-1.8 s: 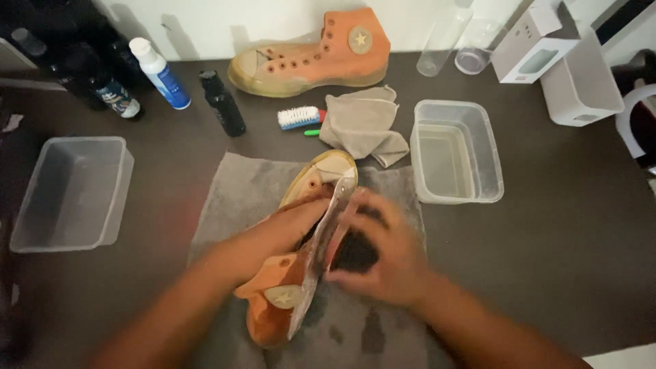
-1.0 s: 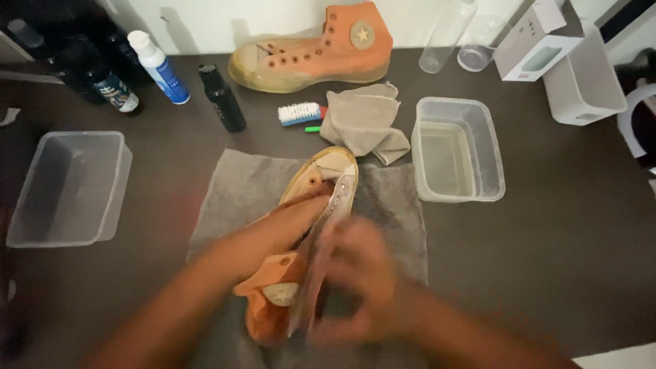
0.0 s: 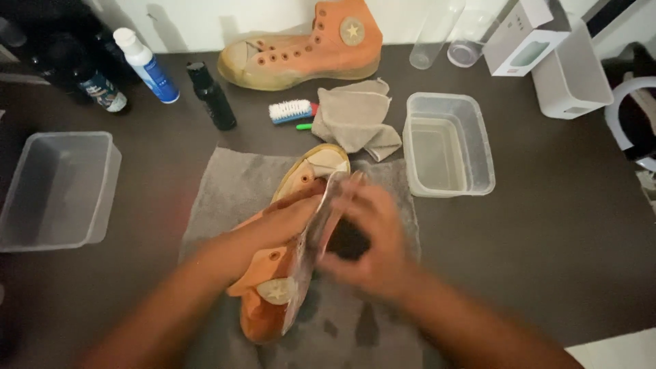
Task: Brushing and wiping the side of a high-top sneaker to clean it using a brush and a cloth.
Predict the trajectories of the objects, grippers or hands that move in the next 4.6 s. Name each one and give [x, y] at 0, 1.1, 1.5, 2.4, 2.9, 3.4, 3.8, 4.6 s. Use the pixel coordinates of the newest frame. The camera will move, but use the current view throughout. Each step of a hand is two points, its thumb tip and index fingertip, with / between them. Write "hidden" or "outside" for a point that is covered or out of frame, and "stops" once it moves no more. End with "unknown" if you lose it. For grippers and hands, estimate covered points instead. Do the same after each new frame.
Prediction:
dark-bristled wooden shoe brush: [336, 220] [326, 240] [316, 261] [345, 191] [311, 268] [332, 231] [342, 213] [319, 267]
left hand: [325, 211]/[333, 213] [323, 210]/[330, 193] [318, 215]/[332, 205] [334, 208]/[345, 200] [331, 215]/[341, 207] [325, 224]/[333, 200] [326, 227]/[334, 214] [309, 210]/[317, 217]
right hand: [316, 276]/[328, 215] [315, 278]/[323, 223] [303, 315]/[301, 246] [324, 232]/[340, 168] [309, 303]/[313, 234] [317, 280]/[329, 219] [323, 278]/[338, 210] [318, 304]/[312, 260]

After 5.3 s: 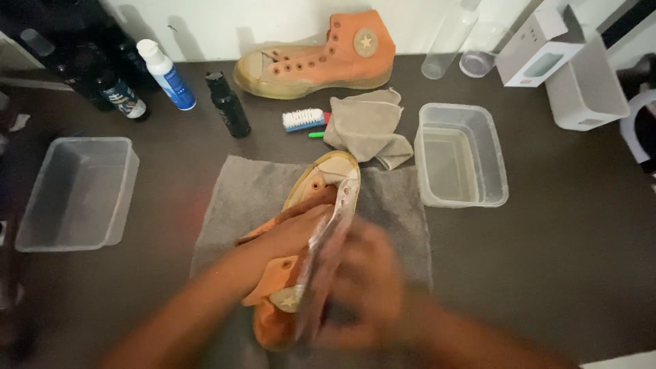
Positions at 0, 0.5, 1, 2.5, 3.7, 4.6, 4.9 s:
dark-bristled wooden shoe brush: [323, 281] [314, 304] [350, 237] [310, 299] [326, 278] [333, 260] [361, 213]
left hand: [310, 245]/[310, 255] [292, 259]/[292, 267] [341, 236]/[351, 221] [317, 219]/[328, 222] [322, 226]/[335, 210] [329, 227]/[339, 209] [325, 227]/[336, 215]
right hand: [317, 318]/[317, 280] [321, 355]/[301, 316] [326, 296]/[331, 247] [313, 337]/[302, 304] [323, 315]/[315, 283] [336, 294]/[333, 252] [337, 261]/[349, 215]

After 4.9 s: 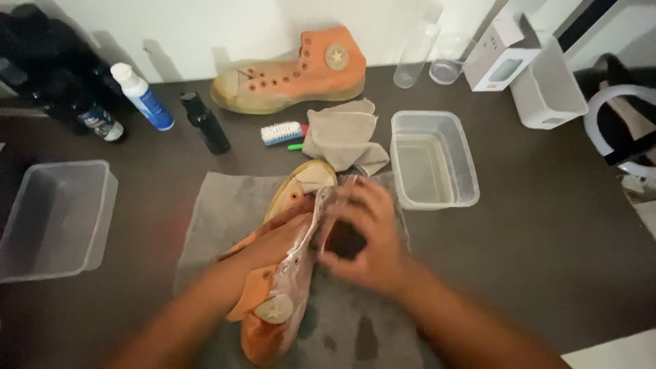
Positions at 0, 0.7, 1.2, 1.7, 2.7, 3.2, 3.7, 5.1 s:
dark-bristled wooden shoe brush: [336, 222] [344, 208] [306, 278] [337, 222] [314, 270] [295, 288] [286, 303] [290, 296]
left hand: [310, 238]/[321, 224] [293, 253]/[304, 249] [304, 241]/[315, 244] [320, 243]/[326, 224] [301, 223]/[297, 215] [304, 230]/[314, 211] [317, 244]/[327, 236] [307, 237]/[327, 245]
right hand: [316, 271]/[324, 225] [326, 249]/[333, 205] [311, 325]/[298, 269] [310, 283]/[315, 236] [307, 324]/[301, 279] [290, 315]/[290, 298] [300, 343]/[287, 308] [297, 339]/[288, 293]

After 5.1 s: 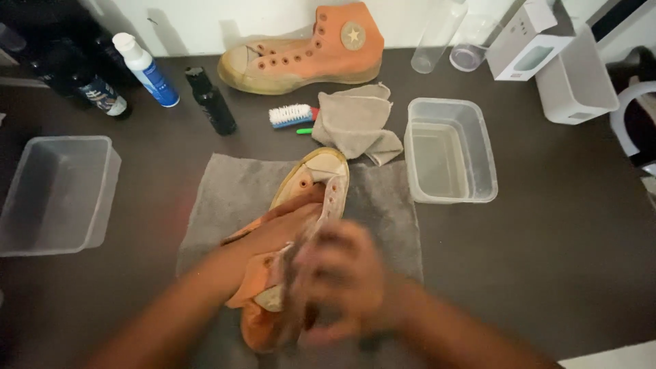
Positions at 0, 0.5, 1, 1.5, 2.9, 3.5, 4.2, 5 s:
dark-bristled wooden shoe brush: [298, 289] [339, 226] [295, 289] [341, 215] [342, 217] [327, 264] [327, 249] [349, 200]
left hand: [316, 227]/[335, 236] [328, 221]/[336, 212] [291, 254]/[290, 229] [329, 228]/[336, 216] [320, 226]/[324, 215] [314, 220]/[326, 213] [334, 224]/[340, 207] [330, 229]/[337, 207]
right hand: [305, 334]/[296, 286] [309, 272]/[324, 225] [290, 329]/[296, 269] [318, 260]/[335, 212] [322, 271]/[336, 219] [320, 314]/[318, 258] [323, 295]/[318, 232] [330, 244]/[342, 184]

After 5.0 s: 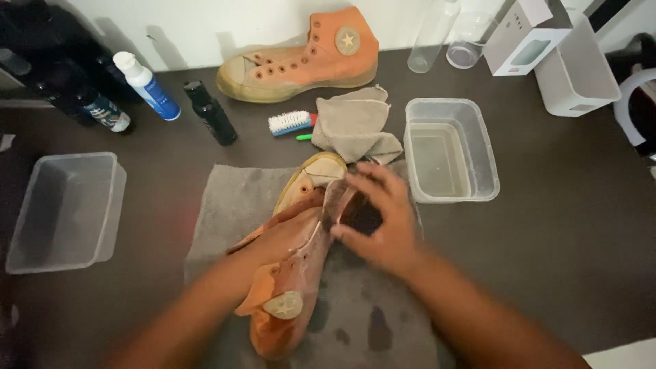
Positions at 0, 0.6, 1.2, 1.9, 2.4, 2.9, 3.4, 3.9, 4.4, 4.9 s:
dark-bristled wooden shoe brush: [346, 205] [322, 278] [313, 295] [303, 299] [310, 290] [333, 245] [301, 313] [338, 232] [310, 297] [295, 315]
left hand: [332, 233]/[338, 210] [320, 227]/[332, 217] [325, 229]/[336, 212] [320, 227]/[327, 217] [354, 236]/[349, 231] [344, 215]/[353, 213] [315, 232]/[328, 237] [315, 262]/[300, 230] [325, 223]/[323, 224] [324, 230]/[337, 213]
right hand: [330, 250]/[338, 190] [321, 325]/[313, 273] [312, 333]/[302, 284] [308, 340]/[292, 293] [321, 311]/[310, 261] [316, 305]/[311, 250] [320, 350]/[290, 305] [313, 335]/[302, 289] [308, 321]/[311, 302] [306, 361]/[293, 331]

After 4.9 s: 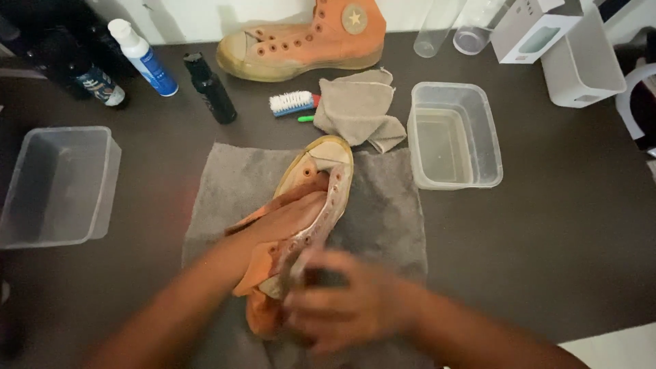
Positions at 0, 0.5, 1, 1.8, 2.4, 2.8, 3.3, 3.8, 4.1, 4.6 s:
orange high-top sneaker: [298, 239] [301, 239] [298, 240] [297, 241] [288, 255] [297, 246] [286, 240] [294, 233] stops
dark-bristled wooden shoe brush: [297, 297] [351, 213] [315, 291] [348, 203] [365, 207] [349, 226] [364, 233] stops
small beige cloth: [358, 110] [358, 110] [358, 110] [358, 110] [358, 110] [358, 110] [358, 110] [358, 110] [349, 105] [359, 85]
left hand: [325, 215]/[338, 199] [331, 217]/[341, 199] [323, 223]/[338, 198] [325, 219]/[344, 188] [279, 244]/[314, 203] [286, 277]/[296, 183] [289, 187]/[296, 176] [305, 204]/[318, 195] [304, 207]/[315, 201] [310, 209]/[317, 190]
right hand: [308, 342]/[295, 313] [327, 271]/[332, 231] [316, 333]/[305, 291] [335, 250]/[340, 201] [354, 251]/[371, 190] [338, 268]/[350, 215] [365, 295]/[373, 236] [371, 211]/[377, 169] [366, 138]/[366, 119] [377, 72]/[389, 69]

